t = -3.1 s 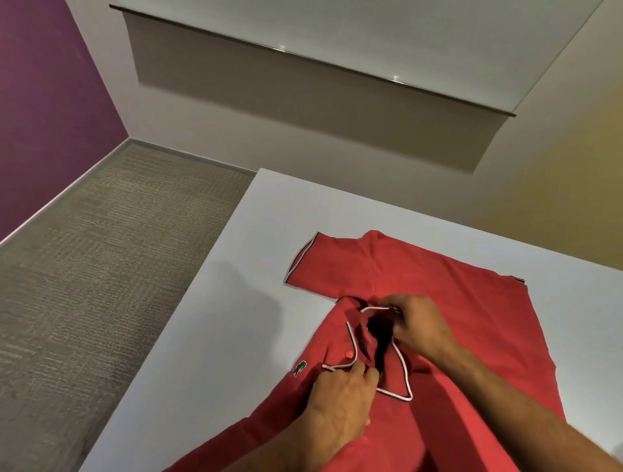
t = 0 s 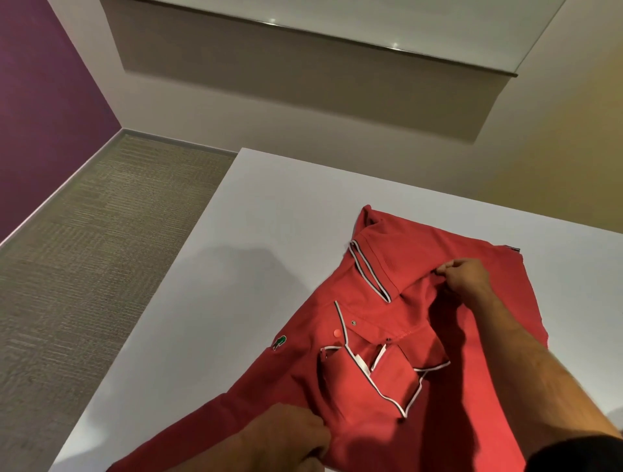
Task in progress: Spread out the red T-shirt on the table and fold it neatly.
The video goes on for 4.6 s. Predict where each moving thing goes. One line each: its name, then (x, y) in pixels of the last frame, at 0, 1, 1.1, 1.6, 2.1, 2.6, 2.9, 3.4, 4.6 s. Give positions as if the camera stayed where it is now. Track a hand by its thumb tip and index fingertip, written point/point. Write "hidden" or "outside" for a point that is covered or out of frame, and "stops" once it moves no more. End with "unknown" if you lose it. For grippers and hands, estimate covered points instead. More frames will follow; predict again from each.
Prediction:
red polo T-shirt: (409, 355) (407, 364) (401, 362) (315, 323) (334, 331) (339, 332) (343, 339) (344, 348) (346, 352)
left hand: (324, 454)/(314, 452) (292, 458)/(286, 445) (287, 445)/(289, 434) (124, 324)/(119, 315) (246, 365)/(233, 322) (250, 417)/(236, 355) (241, 439)/(218, 370) (236, 461)/(199, 396) (263, 371)/(239, 337)
right hand: (451, 274)/(440, 275) (476, 282)/(446, 272) (463, 272)/(441, 266) (319, 158)/(317, 119) (365, 261)/(381, 242) (455, 436)/(485, 397) (478, 454)/(514, 416) (478, 456)/(513, 414) (487, 386)/(516, 360)

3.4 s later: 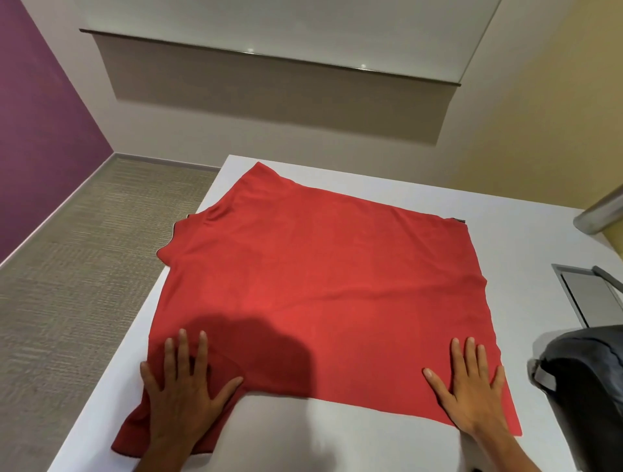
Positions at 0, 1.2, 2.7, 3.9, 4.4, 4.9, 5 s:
red polo T-shirt: (321, 297) (323, 301) (300, 260) (297, 261) (310, 261) (314, 264) (317, 264)
left hand: (238, 386)/(204, 344) (256, 317)/(235, 299) (263, 178)/(256, 178) (253, 150)/(243, 136) (277, 227)/(269, 201) (269, 213)/(255, 200) (269, 198)/(263, 194)
right hand: (431, 368)/(460, 339) (434, 314)/(459, 298) (291, 194)/(295, 193) (294, 165)/(308, 155) (324, 226)/(339, 210) (392, 219)/(401, 212) (418, 226)/(422, 216)

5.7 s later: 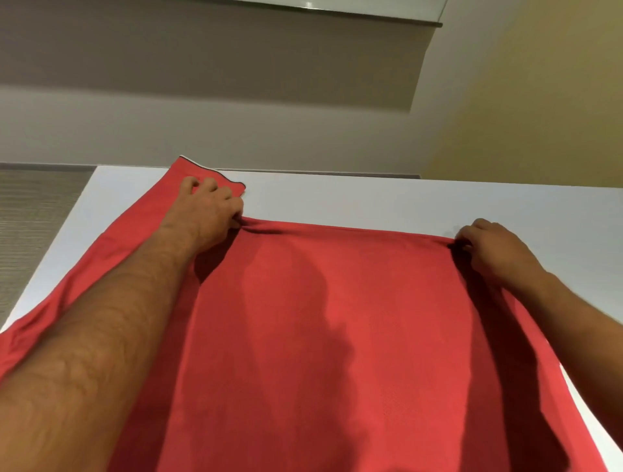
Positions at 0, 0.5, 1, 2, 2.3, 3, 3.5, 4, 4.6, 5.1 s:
red polo T-shirt: (307, 355) (300, 360) (296, 425) outside (271, 442) (275, 448) (295, 441) (281, 447) outside outside
left hand: (231, 217)/(231, 213) (202, 209)/(200, 207) (169, 295)/(156, 299) (194, 440)/(160, 448) (284, 383)/(281, 328) (274, 370)/(262, 317) (115, 280)/(111, 242) (109, 289)/(96, 285) outside outside
right hand: (475, 251)/(461, 244) (466, 233)/(461, 229) (520, 298)/(511, 288) (520, 407)/(526, 398) (430, 348)/(427, 306) (428, 328)/(452, 294) (174, 356)/(196, 340) (170, 364)/(182, 347) (173, 421)/(148, 421) (177, 461)/(146, 454)

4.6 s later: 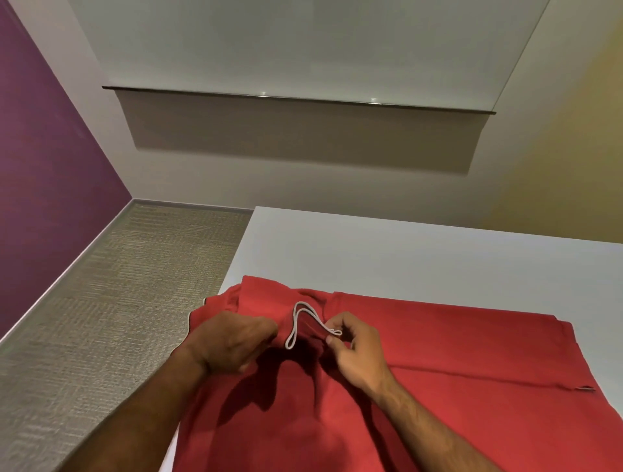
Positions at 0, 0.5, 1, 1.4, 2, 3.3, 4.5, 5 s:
red polo T-shirt: (389, 389) (385, 393) (383, 382) (372, 382) (381, 395) (387, 436) (395, 382) (389, 368)
left hand: (263, 346)/(265, 342) (276, 380)/(270, 376) (257, 292)/(246, 275) (274, 359)/(266, 309) (280, 368)/(263, 317) outside (308, 373)/(315, 376) (320, 341)/(314, 342)
right hand: (333, 344)/(326, 337) (336, 365)/(324, 355) (342, 309)/(349, 285) (350, 338)/(373, 305) (383, 364)/(403, 321) outside outside/(607, 402) (622, 399)/(592, 376)

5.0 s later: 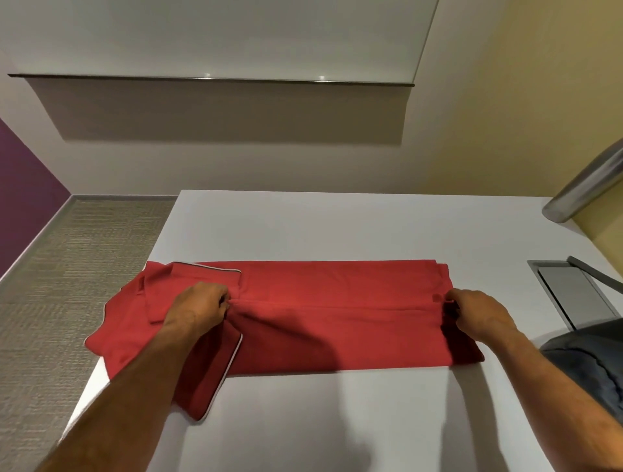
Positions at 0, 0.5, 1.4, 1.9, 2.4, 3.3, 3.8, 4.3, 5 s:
red polo T-shirt: (287, 316) (288, 318) (287, 321) (273, 321) (277, 313) (273, 316) (272, 318) (274, 319) (280, 319)
left hand: (226, 301)/(222, 302) (238, 371)/(229, 329) (163, 412)/(171, 388) (131, 352)/(135, 349) (148, 280)/(152, 282) (161, 302)/(154, 288) (154, 314)/(147, 291) (119, 345)/(102, 358) (98, 390)/(85, 392)
right hand: (465, 315)/(450, 302) (403, 354)/(415, 316) (225, 366)/(218, 343) (224, 332)/(211, 330) (216, 278)/(226, 284) (206, 307)/(202, 306) (207, 314)/(205, 315) (242, 344)/(253, 314) (294, 361)/(321, 320)

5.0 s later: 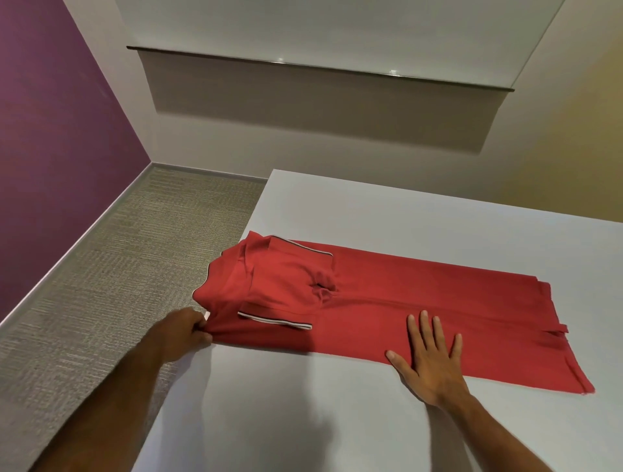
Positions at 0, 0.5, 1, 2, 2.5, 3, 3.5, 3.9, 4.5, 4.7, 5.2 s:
red polo T-shirt: (380, 307) (381, 308) (368, 306) (362, 311) (356, 305) (350, 300) (332, 299) (324, 301) (380, 322) (403, 331) (393, 321)
left hand: (207, 339)/(198, 338) (281, 296)/(273, 285) (365, 331)/(338, 295) (435, 325)/(406, 284) (458, 307)/(415, 274) (442, 306)/(438, 269) (363, 284)/(369, 251) (388, 320)/(362, 296) (438, 354)/(430, 311) (474, 359)/(456, 319) (480, 310)/(485, 290)
right hand: (393, 350)/(415, 315) (400, 332)/(419, 304) (461, 332)/(481, 304) (519, 322)/(543, 327) (521, 303)/(529, 286) (481, 258)/(472, 275) (463, 300)/(469, 309) (430, 307)/(443, 303) (507, 343)/(506, 331) (543, 348)/(538, 330) (501, 321)/(479, 286)

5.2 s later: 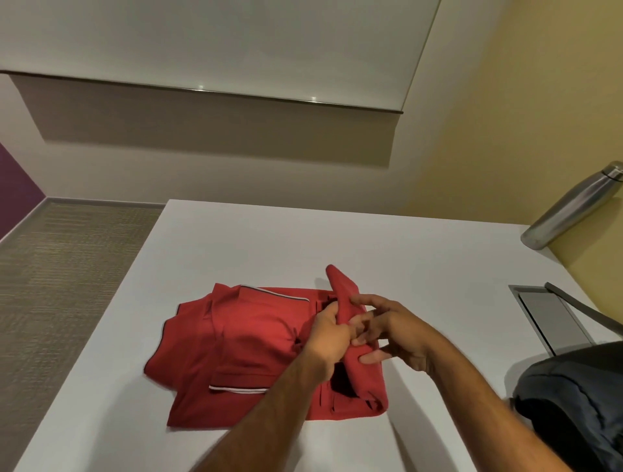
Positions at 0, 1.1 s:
red polo T-shirt: (273, 355) (239, 355)
left hand: (357, 327)/(361, 307) (230, 355)/(217, 328)
right hand: (369, 338)/(352, 304) (270, 358)/(288, 344)

